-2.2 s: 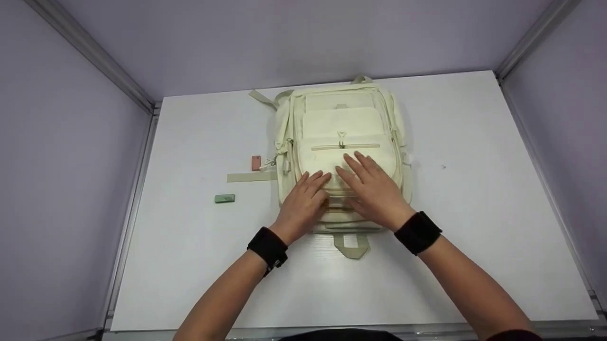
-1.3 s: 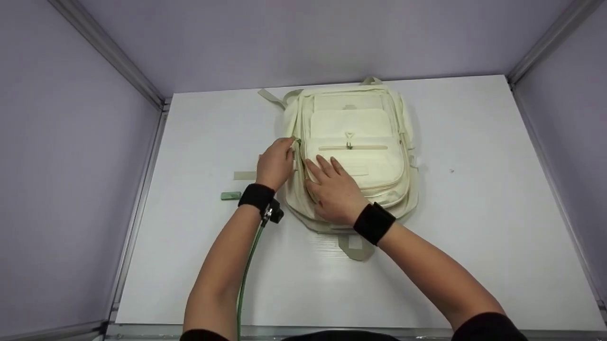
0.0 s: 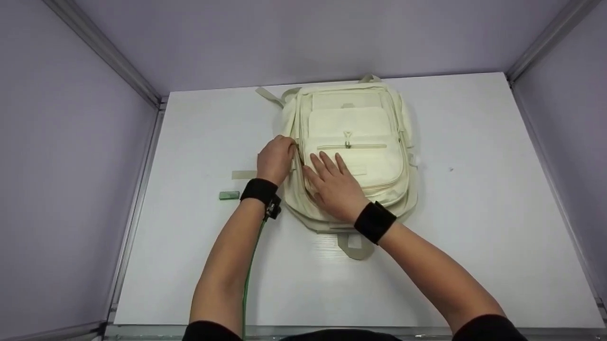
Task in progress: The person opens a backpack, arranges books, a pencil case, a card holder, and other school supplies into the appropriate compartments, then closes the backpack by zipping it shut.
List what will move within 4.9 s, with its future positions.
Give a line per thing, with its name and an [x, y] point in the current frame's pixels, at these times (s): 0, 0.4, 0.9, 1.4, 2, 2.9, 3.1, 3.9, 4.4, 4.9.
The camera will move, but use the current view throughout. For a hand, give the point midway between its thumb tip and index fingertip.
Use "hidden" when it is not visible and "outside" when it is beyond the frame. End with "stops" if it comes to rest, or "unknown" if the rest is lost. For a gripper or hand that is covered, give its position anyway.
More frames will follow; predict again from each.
left hand: [297, 145] [298, 153] [302, 168] [299, 170] [298, 171] [301, 184] [303, 190] [307, 198] [307, 200] [320, 212]
right hand: [311, 178] [311, 178] [310, 178] [312, 180] [336, 205] [341, 205] [340, 206] [352, 199] [357, 190] [356, 191]

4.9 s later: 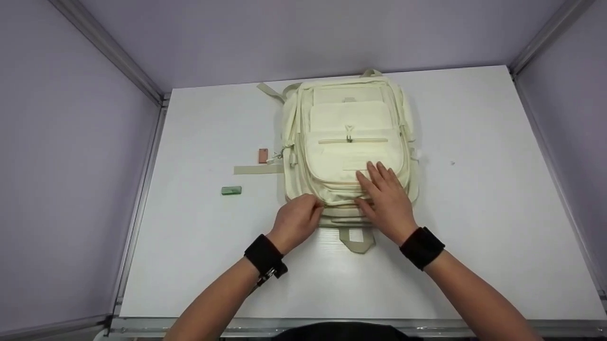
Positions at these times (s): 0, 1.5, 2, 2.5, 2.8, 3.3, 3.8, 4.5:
left hand: [322, 206] [331, 211] [341, 210] [353, 207] [354, 209] [345, 200] [338, 199] [337, 199]
right hand: [358, 185] [359, 182] [359, 180] [364, 185] [360, 202] [359, 202] [366, 202] [395, 196]

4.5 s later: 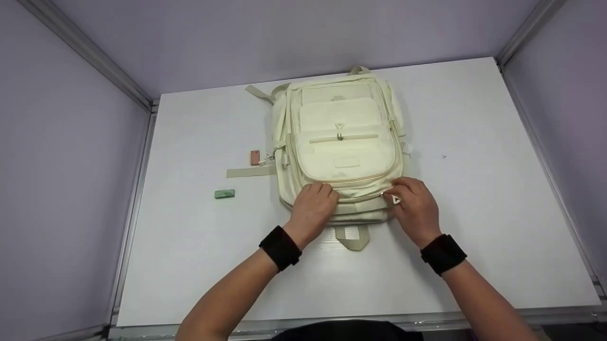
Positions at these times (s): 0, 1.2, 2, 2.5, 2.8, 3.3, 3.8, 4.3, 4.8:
left hand: [330, 197] [381, 188] [382, 187] [399, 172] [399, 173] [399, 170] [395, 172] stops
right hand: [387, 192] [390, 192] [406, 172] [408, 173] [408, 171] [408, 162] [406, 146] [402, 129] [398, 118]

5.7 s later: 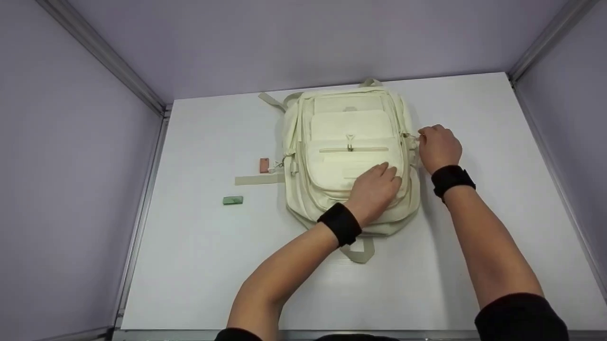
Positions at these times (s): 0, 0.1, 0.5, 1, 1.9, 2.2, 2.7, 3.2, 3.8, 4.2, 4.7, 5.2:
left hand: [393, 181] [387, 180] [387, 176] [397, 171] [394, 171] [393, 172] [394, 171] [394, 173] [372, 185] stops
right hand: [418, 135] [416, 136] [402, 141] [401, 144] [406, 148] [407, 151] [409, 163] [408, 171] [407, 172] [407, 176] [405, 187] [397, 195]

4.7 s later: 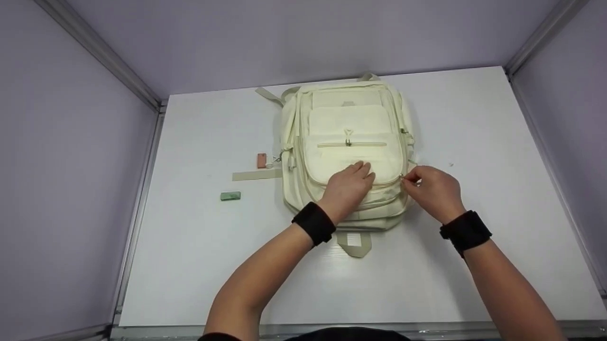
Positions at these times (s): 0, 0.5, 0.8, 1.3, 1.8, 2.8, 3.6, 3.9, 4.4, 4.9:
left hand: [368, 176] [369, 177] [367, 180] [354, 183] [354, 183] [355, 184] [332, 184] stops
right hand: [404, 181] [396, 188] [397, 187] [396, 191] [389, 193] [361, 194] [361, 196] [353, 196] [334, 191] [330, 192]

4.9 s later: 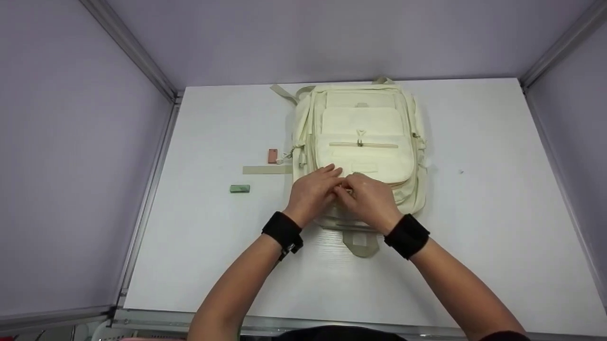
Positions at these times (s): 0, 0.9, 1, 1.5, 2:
left hand: [345, 183] [332, 185] [331, 186] [323, 183] [321, 183]
right hand: [340, 190] [348, 185] [348, 185] [349, 184] [334, 179]

